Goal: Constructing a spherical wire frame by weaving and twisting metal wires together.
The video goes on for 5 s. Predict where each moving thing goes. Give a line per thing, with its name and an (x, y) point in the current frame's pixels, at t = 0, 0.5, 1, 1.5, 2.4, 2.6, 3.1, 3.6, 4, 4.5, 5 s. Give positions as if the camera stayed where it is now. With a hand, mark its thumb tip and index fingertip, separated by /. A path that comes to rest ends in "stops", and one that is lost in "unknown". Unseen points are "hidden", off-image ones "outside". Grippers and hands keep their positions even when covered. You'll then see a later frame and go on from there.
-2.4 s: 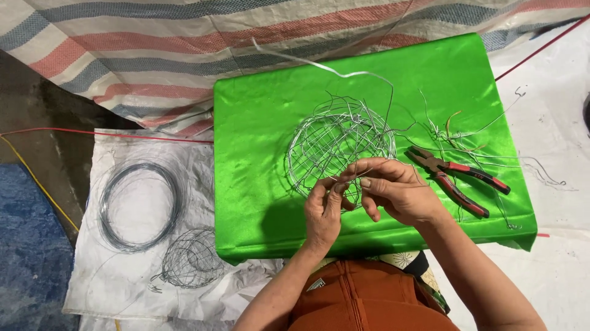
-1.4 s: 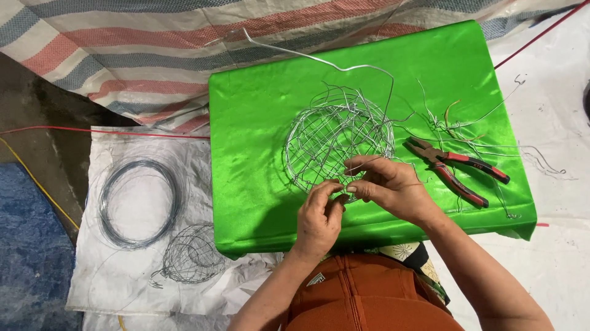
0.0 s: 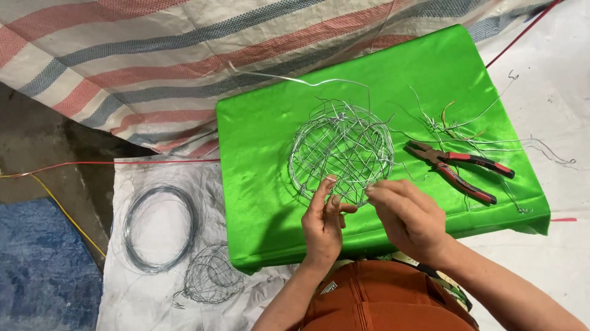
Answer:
spherical woven wire frame with long wire tail: (340, 154) (327, 168) (326, 172) (331, 178) (336, 170) (335, 175) (343, 171) stops
left hand: (334, 198)/(331, 178) (334, 193)/(334, 185) (335, 196)/(331, 186) (333, 206)/(336, 193) (330, 210)/(335, 206) (340, 206)/(340, 201) (352, 209)/(351, 206) (341, 213)/(343, 198) (351, 214)/(358, 180) (343, 211)/(355, 196) (347, 216)/(353, 209)
right hand: (375, 198)/(364, 191) (353, 196)/(342, 193) (357, 199)/(356, 195) (331, 208)/(327, 201) (364, 207)/(339, 185) (347, 197)/(343, 185) (363, 198)/(353, 193) (359, 200)/(348, 196) (355, 205)/(346, 209) (360, 212)/(354, 183) (356, 213)/(354, 201)

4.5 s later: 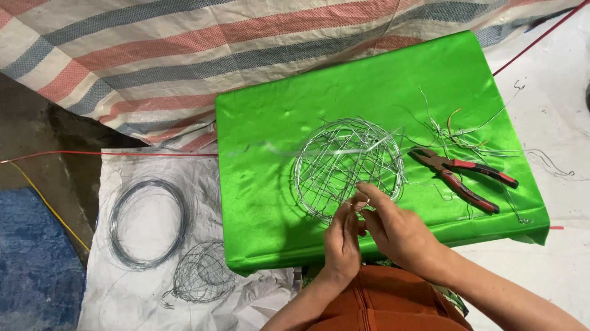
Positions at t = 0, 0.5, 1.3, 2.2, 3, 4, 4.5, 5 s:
left hand: (351, 216)/(363, 200) (354, 221)/(360, 214) (353, 223)/(360, 225) (358, 226)/(361, 215) (343, 227)/(346, 216) (339, 227)/(340, 216) (338, 229)/(336, 209) (340, 223)/(339, 214)
right hand: (366, 217)/(362, 187) (365, 218)/(364, 206) (356, 230)/(356, 212) (367, 218)/(363, 206) (367, 219)/(360, 208) (362, 217)/(355, 203) (362, 217)/(361, 206) (362, 218)/(360, 206)

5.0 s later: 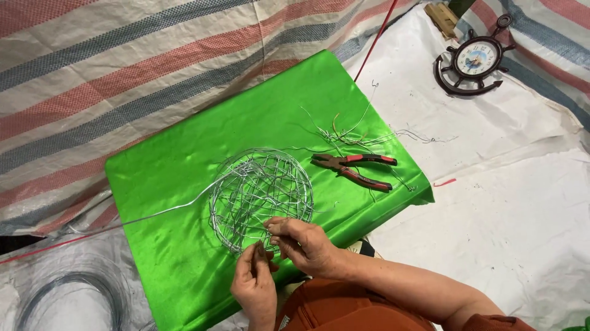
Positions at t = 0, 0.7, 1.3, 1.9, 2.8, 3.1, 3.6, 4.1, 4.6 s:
spherical woven wire frame with long wire tail: (261, 201) (259, 203) (259, 202) (254, 202) (244, 201) (243, 201) (242, 208) (232, 215) (227, 219)
left hand: (262, 252)/(260, 243) (268, 264)/(262, 256) (267, 266)/(260, 260) (277, 271)/(274, 268) (257, 229)/(262, 231) (252, 220)/(255, 224) (237, 260)/(240, 255) (257, 248)/(263, 220) (261, 242)/(271, 230)
right hand: (274, 241)/(268, 230) (269, 237)/(268, 232) (271, 233)/(271, 231) (264, 237)/(266, 235) (269, 233)/(272, 236) (267, 237)/(267, 238) (267, 239)/(264, 226) (264, 238)/(263, 235) (247, 250)/(249, 248)

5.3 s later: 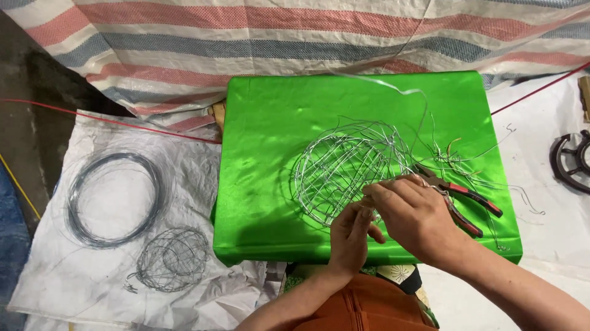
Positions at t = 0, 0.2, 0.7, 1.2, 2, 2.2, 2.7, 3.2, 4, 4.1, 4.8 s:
spherical woven wire frame with long wire tail: (350, 177) (358, 176) (365, 177) (371, 178) (371, 177) (369, 177) (365, 177) (367, 177) (374, 174) (370, 173) (355, 174)
left hand: (368, 210)/(374, 219) (362, 246)/(365, 221) (323, 215)/(321, 203) (341, 202)/(334, 184) (345, 195)/(336, 157) (350, 195)/(342, 152) (335, 181)/(342, 159) (360, 193)/(347, 157) (318, 193)/(313, 183) (322, 196)/(321, 190) (331, 194)/(334, 189)
right hand: (370, 199)/(368, 190) (424, 240)/(422, 218) (418, 219)/(419, 199) (403, 217)/(408, 192) (391, 214)/(399, 193) (389, 212)/(397, 196) (388, 212)/(388, 205) (389, 212)/(391, 194) (418, 222)/(426, 207) (409, 232)/(409, 217) (382, 224)/(357, 202)

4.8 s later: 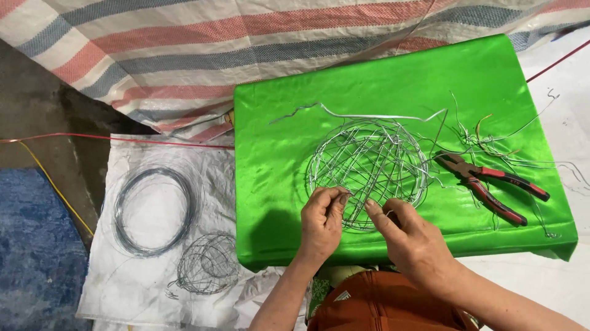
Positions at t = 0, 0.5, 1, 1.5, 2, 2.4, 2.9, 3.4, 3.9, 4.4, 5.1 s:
spherical woven wire frame with long wire tail: (367, 175) (364, 175) (365, 172) (373, 175) (387, 175) (379, 175) (386, 153) (373, 147) (374, 145) (399, 139) (399, 129)
left hand: (343, 198)/(346, 192) (340, 196)/(347, 196) (351, 194)/(352, 195) (350, 194)/(354, 195) (323, 180)/(311, 168) (305, 171)/(310, 167) (324, 104)/(328, 108) (302, 165)/(302, 161) (345, 193)/(336, 175) (371, 190)/(364, 167) (389, 172)/(377, 178)
right hand: (403, 225)/(371, 205) (394, 234)/(365, 207) (388, 217)/(375, 206) (403, 239)/(399, 227) (446, 193)/(458, 166) (440, 207)/(439, 172) (416, 214)/(418, 182) (411, 206)/(416, 178) (404, 198)/(401, 180) (430, 193)/(429, 180) (413, 111)/(390, 115)

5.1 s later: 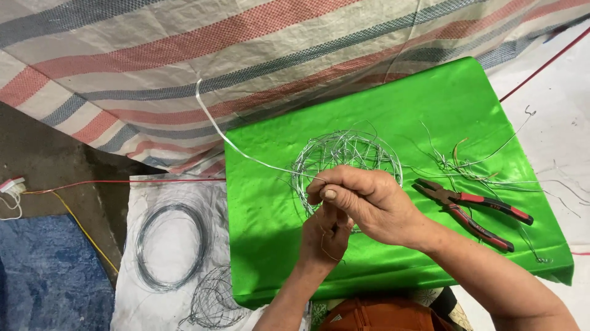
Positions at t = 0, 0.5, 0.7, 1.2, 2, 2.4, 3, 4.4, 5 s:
spherical woven wire frame with long wire tail: (347, 180) (336, 185) (337, 185) (334, 180) (321, 178) (332, 176) (332, 177) (334, 184) (339, 183)
left hand: (353, 214)/(343, 220) (344, 217)/(345, 210) (351, 220)/(359, 210) (341, 214)/(345, 207) (340, 214)/(337, 222) (334, 208)/(339, 199) (323, 207)/(322, 201) (303, 216)/(290, 199) (305, 216)/(300, 202)
right hand: (325, 184)/(310, 187) (337, 133)/(349, 170) (335, 142)/(345, 177) (362, 114)/(380, 154) (293, 163)/(291, 124) (351, 222)/(348, 217) (344, 215)/(341, 211) (349, 221)/(350, 197) (342, 221)/(343, 200)

